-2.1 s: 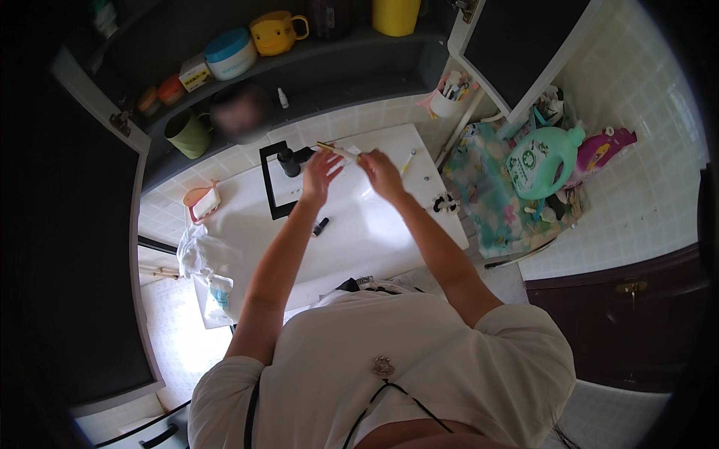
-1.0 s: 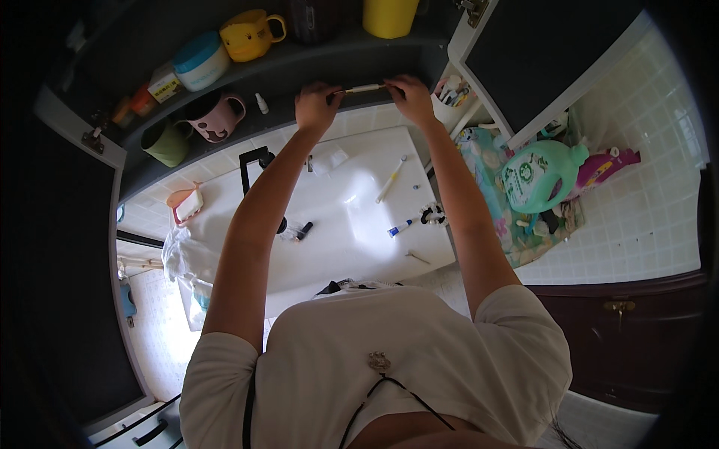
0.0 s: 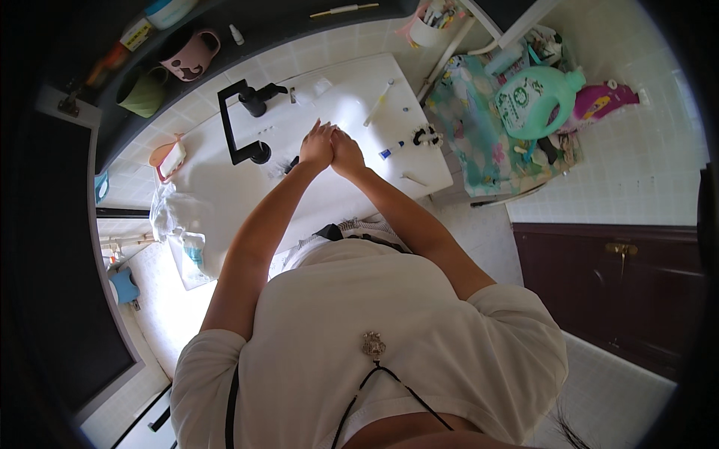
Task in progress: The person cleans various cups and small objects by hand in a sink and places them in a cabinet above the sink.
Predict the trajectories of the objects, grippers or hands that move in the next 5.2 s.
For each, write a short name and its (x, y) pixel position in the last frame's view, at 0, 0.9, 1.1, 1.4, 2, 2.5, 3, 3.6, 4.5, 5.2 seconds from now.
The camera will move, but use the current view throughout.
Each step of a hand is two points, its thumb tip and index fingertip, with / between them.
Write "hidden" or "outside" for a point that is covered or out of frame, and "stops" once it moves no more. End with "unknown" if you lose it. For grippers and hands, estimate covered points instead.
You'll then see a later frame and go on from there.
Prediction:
small dark nail polish bottle: (292, 165) (292, 165) (292, 165) (296, 176) (285, 172) (285, 169) (308, 145) (293, 91) (271, 33) (268, 31)
left hand: (328, 139)/(334, 124) (293, 189)/(293, 174) (282, 191)/(279, 178) (285, 202)/(283, 190) (272, 171)/(286, 176) (271, 168)/(277, 166) (310, 158)/(312, 162) (306, 112)/(293, 99) (270, 53)/(258, 34) (273, 60)/(260, 34)
right hand: (331, 146)/(330, 135) (308, 186)/(293, 176) (293, 177)/(283, 171) (302, 177)/(296, 170) (275, 156)/(275, 164) (278, 162)/(284, 161) (297, 144)/(304, 149) (292, 103)/(296, 96) (264, 35)/(274, 25) (265, 34)/(270, 25)

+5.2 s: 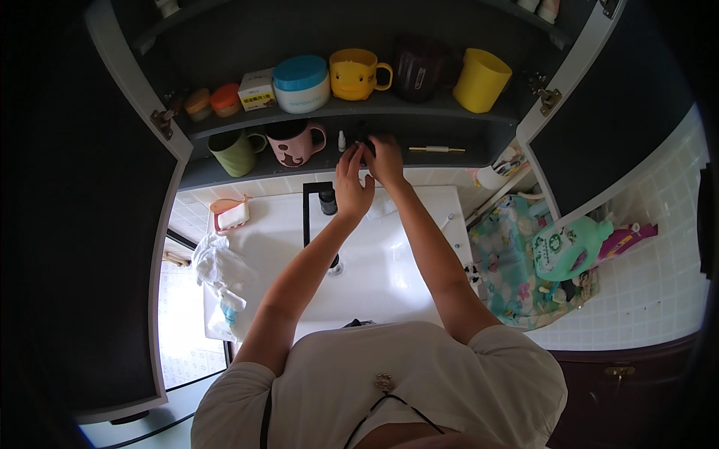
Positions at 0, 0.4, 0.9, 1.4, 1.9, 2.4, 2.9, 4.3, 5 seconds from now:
small dark nail polish bottle: (366, 144) (367, 145) (372, 135) (386, 195) (368, 263) (335, 271) (338, 272) (372, 130) (366, 143)
left hand: (366, 177)/(362, 148) (367, 179)/(363, 150) (365, 179)/(358, 149) (364, 215)/(361, 193) (349, 261)/(352, 258) (321, 265)/(327, 267) (330, 267)/(336, 273) (360, 151)/(355, 141) (358, 164)/(359, 157)
right hand: (364, 146)/(369, 137) (365, 148)/(370, 144) (365, 133)/(374, 123) (382, 194)/(383, 183) (369, 246)/(360, 260) (326, 257)/(334, 270) (335, 255)/(341, 275) (364, 119)/(372, 129) (355, 141)/(372, 146)

